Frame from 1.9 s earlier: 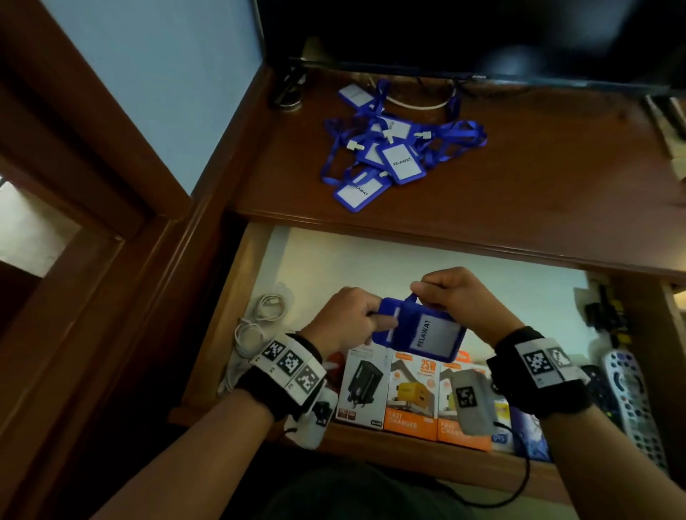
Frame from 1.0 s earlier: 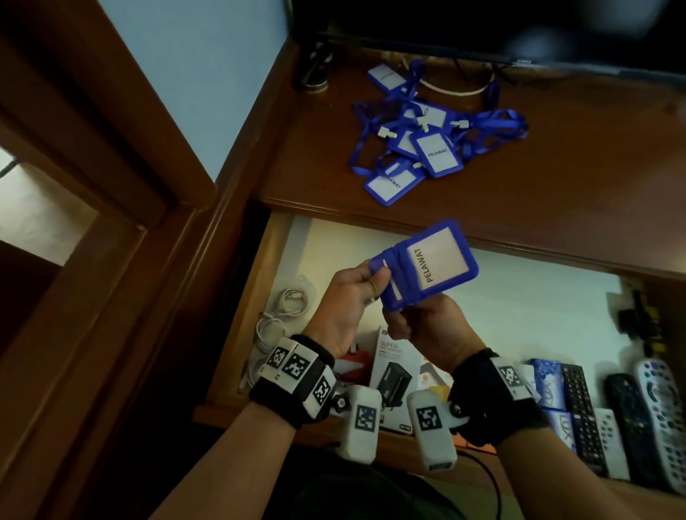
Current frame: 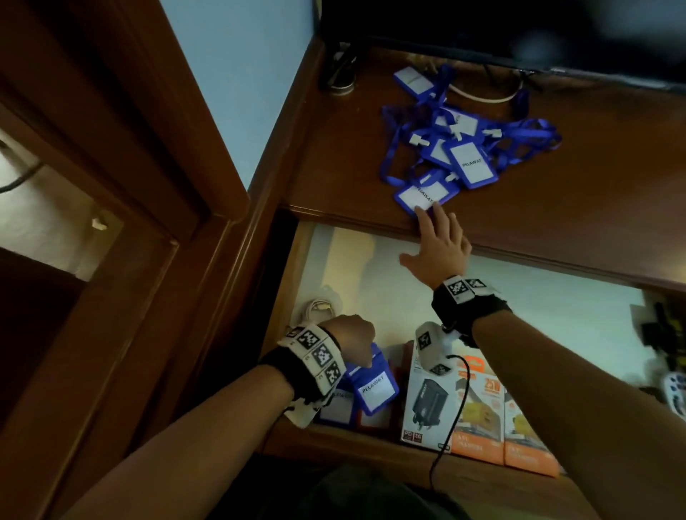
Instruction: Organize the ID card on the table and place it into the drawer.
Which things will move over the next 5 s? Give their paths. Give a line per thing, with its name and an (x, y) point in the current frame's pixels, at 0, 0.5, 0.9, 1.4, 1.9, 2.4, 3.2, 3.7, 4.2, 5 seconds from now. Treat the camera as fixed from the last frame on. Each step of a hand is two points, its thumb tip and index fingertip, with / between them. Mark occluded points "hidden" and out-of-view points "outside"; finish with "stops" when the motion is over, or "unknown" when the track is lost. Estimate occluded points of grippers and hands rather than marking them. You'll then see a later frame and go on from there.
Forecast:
blue ID card holder with lanyard: (373, 383) (384, 399) (381, 407) (388, 411) stops
blue ID card holder with lanyard: (426, 194) (461, 218) (465, 217) (481, 274) (518, 338) (639, 355) (619, 337) (572, 366) (590, 370) (514, 320)
left hand: (368, 360)/(354, 356) (390, 371)/(383, 366) (391, 386)/(387, 364) (442, 281)/(438, 289) (461, 273)/(469, 278) (414, 230)/(423, 230) (546, 314)/(549, 328) (582, 357)/(577, 336) (629, 370)/(639, 332) (535, 315)/(525, 263)
right hand: (400, 256)/(419, 208) (455, 273)/(461, 244) (460, 256)/(467, 228) (497, 287)/(499, 287) (549, 347)/(554, 343) (635, 373)/(656, 376) (633, 355)/(649, 361) (640, 402)/(632, 401) (661, 346)/(624, 337) (581, 324)/(524, 338)

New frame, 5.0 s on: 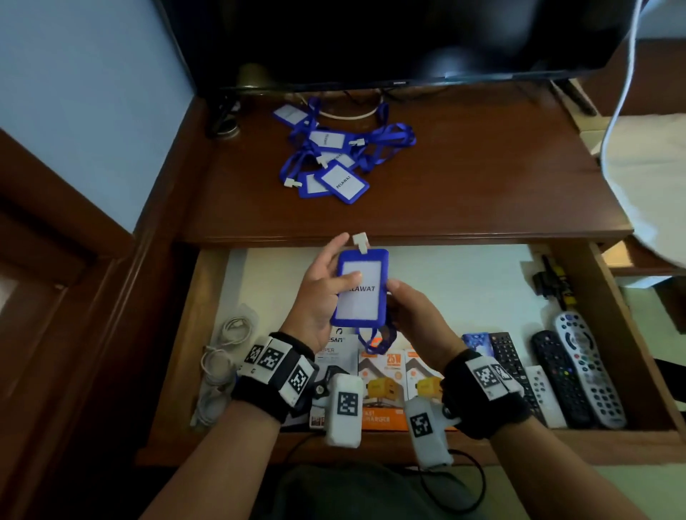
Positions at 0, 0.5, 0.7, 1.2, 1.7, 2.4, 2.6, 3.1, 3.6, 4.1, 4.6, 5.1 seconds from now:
blue ID card holder with lanyard: (360, 288) (330, 289) (324, 302) (329, 329) (340, 267) (456, 337) (468, 336) (478, 262) (409, 293) (394, 366) (341, 251) (264, 270)
left hand: (361, 278)/(350, 237) (316, 270)/(303, 232) (303, 274)/(305, 246) (308, 332)/(311, 327) (326, 280)/(324, 277) (426, 325)/(422, 320) (432, 322)/(443, 316) (446, 275)/(457, 267) (382, 297)/(379, 304) (366, 344)/(369, 347) (312, 269)/(324, 255) (242, 286)/(250, 285)
right hand: (386, 275)/(366, 301) (352, 294)/(349, 308) (348, 298)/(352, 318) (347, 302)/(350, 319) (412, 300)/(408, 329) (480, 266)/(480, 295) (491, 286)/(501, 314) (462, 301)/(474, 327) (409, 326)/(427, 349) (381, 302)/(404, 324) (332, 291)/(336, 290) (340, 233)/(336, 243)

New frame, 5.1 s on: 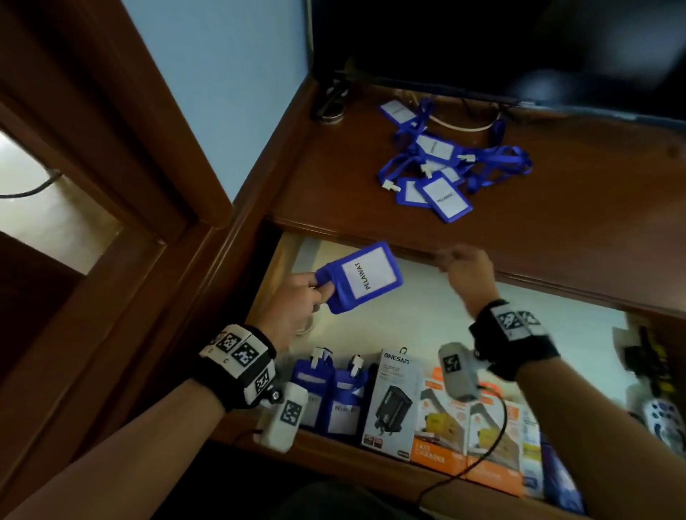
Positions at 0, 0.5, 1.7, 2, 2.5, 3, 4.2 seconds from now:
blue ID card holder with lanyard: (360, 277) (320, 379) (312, 402) (310, 396) stops
blue ID card holder with lanyard: (444, 197) (444, 197) (453, 233) (455, 236) (531, 264) outside (624, 375)
left hand: (332, 286)/(339, 287) (301, 354)/(298, 353) (328, 366)/(329, 349) (354, 309)/(353, 289) (402, 277)/(412, 229) (400, 289)/(411, 231) (644, 348)/(644, 353)
right hand: (440, 254)/(432, 263) (435, 241)/(451, 213) (459, 264)/(466, 254) (466, 258)/(471, 260) (553, 281)/(556, 282) outside (681, 423)/(674, 398)

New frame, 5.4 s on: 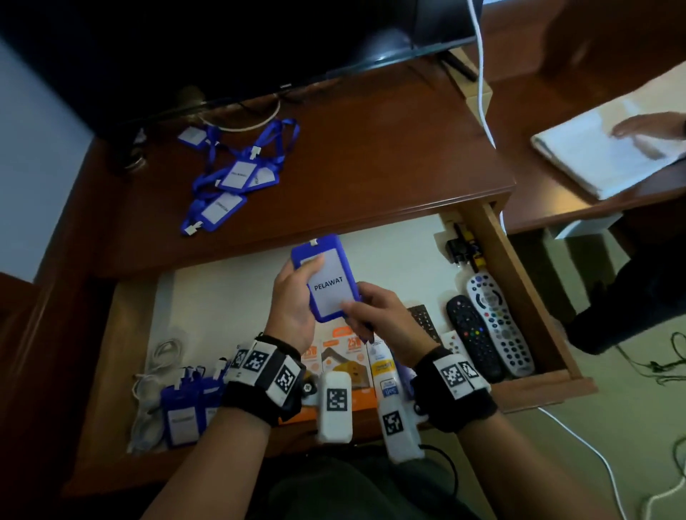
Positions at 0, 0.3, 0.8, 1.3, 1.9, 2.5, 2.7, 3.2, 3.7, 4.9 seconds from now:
blue ID card holder with lanyard: (326, 279) (314, 268) (300, 284) (284, 294) (238, 277) (191, 269) (216, 285) (224, 330) (178, 255) (207, 254)
left hand: (323, 258)/(324, 250) (284, 255)/(289, 246) (270, 276)/(275, 264) (266, 293)/(270, 297) (220, 289)/(229, 288) (193, 276)/(196, 271) (219, 289)/(223, 286) (207, 315)/(205, 321) (151, 268)/(159, 264) (173, 268)/(200, 258)
right hand: (340, 301)/(338, 303) (341, 286)/(341, 297) (327, 276)/(331, 283) (305, 270)/(298, 280) (286, 286)/(282, 315) (212, 317)/(220, 342) (207, 279)/(218, 305) (224, 281)/(241, 295) (217, 280)/(225, 303) (212, 260)/(205, 273)

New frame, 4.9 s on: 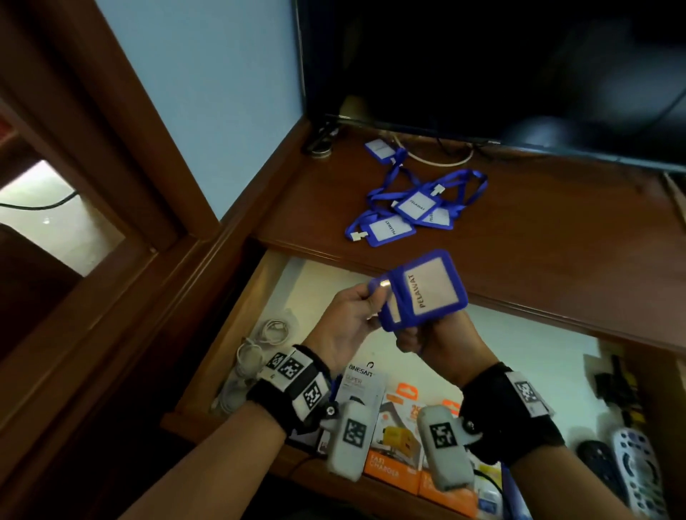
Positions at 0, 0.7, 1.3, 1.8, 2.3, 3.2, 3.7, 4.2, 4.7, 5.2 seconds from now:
blue ID card holder with lanyard: (419, 291) (335, 349) (306, 402) (306, 418) (312, 410) stops
blue ID card holder with lanyard: (389, 229) (389, 229) (389, 229) (420, 258) (424, 290) (478, 406) (455, 420) (371, 419) (328, 339) (375, 355)
left hand: (385, 289)/(399, 286) (332, 329)/(314, 337) (320, 379)/(312, 365) (331, 395)/(325, 371) (362, 323)/(360, 323) (491, 362)/(490, 362) (438, 376)/(449, 373) (399, 371)/(393, 378) (311, 290)/(316, 306) (334, 321)/(344, 328)
right hand: (410, 294)/(399, 304) (421, 313)/(415, 320) (362, 279)/(376, 236) (402, 288)/(405, 262) (417, 297)/(419, 298) (475, 403)/(471, 385) (475, 401)/(463, 393) (399, 346)/(387, 336) (341, 349)/(343, 368) (369, 372)/(374, 366)

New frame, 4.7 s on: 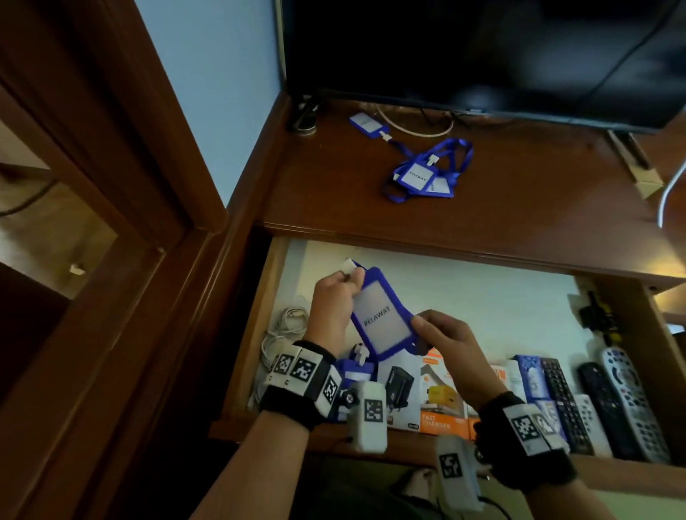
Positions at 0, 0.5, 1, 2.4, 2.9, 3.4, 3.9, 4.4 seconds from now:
blue ID card holder with lanyard: (379, 314) (429, 320) (458, 332) (423, 346) (366, 289) (419, 366) (365, 282) (386, 363)
left hand: (360, 268)/(368, 283) (391, 295)/(402, 300) (443, 331)/(433, 318) (399, 345)/(403, 342) (346, 299)/(347, 296) (392, 347)/(408, 347) (342, 297)/(355, 290) (371, 351)/(374, 352)
right hand: (412, 319)/(408, 338) (438, 336)/(442, 330) (482, 346)/(480, 340) (473, 350)/(486, 372) (442, 359)/(454, 392) (453, 304)/(449, 321) (399, 345)/(403, 369) (391, 344)/(397, 364)

